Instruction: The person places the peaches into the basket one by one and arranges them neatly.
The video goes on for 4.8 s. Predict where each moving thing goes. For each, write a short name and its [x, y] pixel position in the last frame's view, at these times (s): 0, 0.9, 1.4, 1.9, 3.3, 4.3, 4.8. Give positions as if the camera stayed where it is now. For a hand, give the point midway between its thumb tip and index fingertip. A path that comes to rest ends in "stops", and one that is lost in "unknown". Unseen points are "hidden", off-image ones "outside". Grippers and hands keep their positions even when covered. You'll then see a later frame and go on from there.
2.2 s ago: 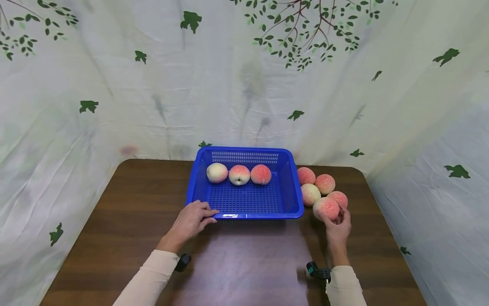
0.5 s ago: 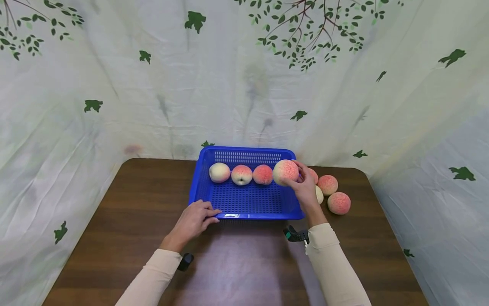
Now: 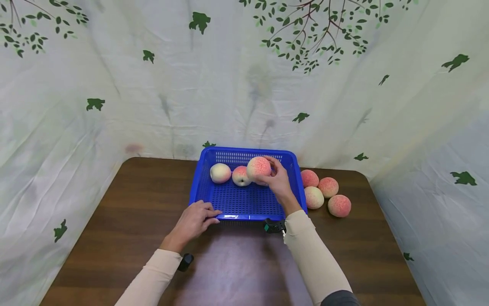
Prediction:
pink and cream peach: [259, 169] [226, 178] [218, 189] stops
right hand: [252, 166] [218, 177] [212, 187] [211, 190] [218, 186] [259, 180] [283, 181]

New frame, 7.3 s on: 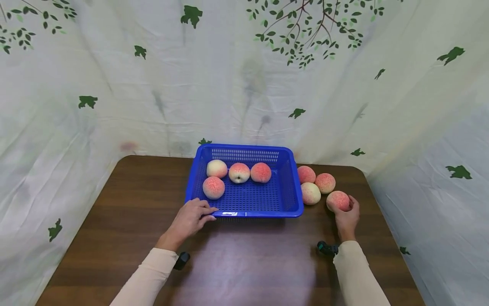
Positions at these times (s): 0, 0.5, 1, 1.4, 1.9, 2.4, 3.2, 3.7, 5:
pink and cream peach: [338, 201] [343, 201] [345, 198] [342, 192] [325, 181] [299, 169] [255, 166] [240, 174] [235, 191]
right hand: [332, 197] [338, 197] [339, 192] [336, 188] [320, 177] [295, 167] [251, 162] [235, 171] [229, 190]

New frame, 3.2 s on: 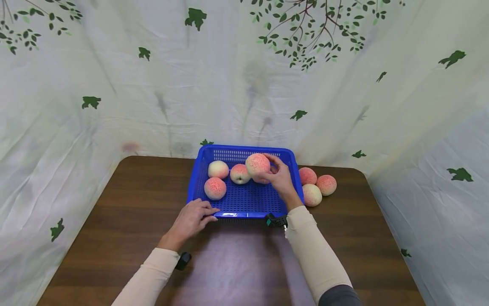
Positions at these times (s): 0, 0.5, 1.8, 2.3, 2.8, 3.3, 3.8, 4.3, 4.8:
pink and cream peach: [258, 167] [242, 175] [237, 192] [237, 189] [237, 188] [240, 190] stops
right hand: [253, 163] [237, 172] [231, 190] [234, 188] [234, 187] [236, 186] [245, 181] [274, 172] [304, 174]

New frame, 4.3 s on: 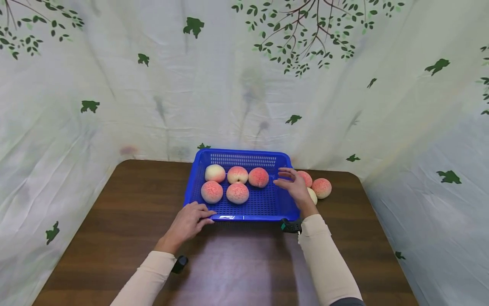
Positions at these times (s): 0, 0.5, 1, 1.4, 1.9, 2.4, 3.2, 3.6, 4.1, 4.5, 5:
mostly pale yellow peach: [310, 197] [310, 197] [310, 197] [306, 198] [306, 198] [311, 198] [307, 179] [286, 175] [265, 179] [261, 186] [260, 193]
right hand: [270, 175] [299, 177] [308, 190] [303, 197] [300, 196] [306, 196] [301, 177] [281, 172] [259, 177] [255, 184] [253, 192]

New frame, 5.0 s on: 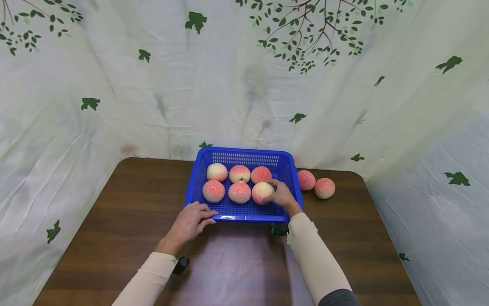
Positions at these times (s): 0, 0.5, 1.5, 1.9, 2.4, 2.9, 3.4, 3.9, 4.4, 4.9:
right hand: [256, 192] [256, 190] [263, 182] [287, 173] [319, 177] [321, 184] [318, 184] [323, 185] [330, 185] [322, 181]

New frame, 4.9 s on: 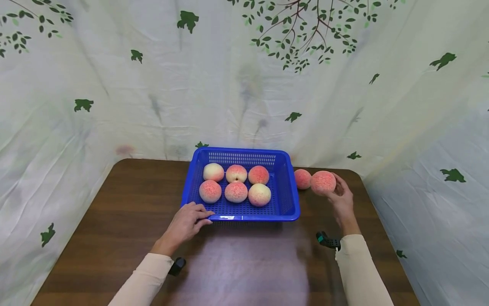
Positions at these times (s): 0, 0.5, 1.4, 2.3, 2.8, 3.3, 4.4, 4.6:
mostly pink peach: [323, 184] [303, 184] [255, 193] [240, 204] [238, 204] [238, 205] [242, 205] [244, 206]
right hand: [318, 180] [298, 182] [249, 191] [235, 203] stops

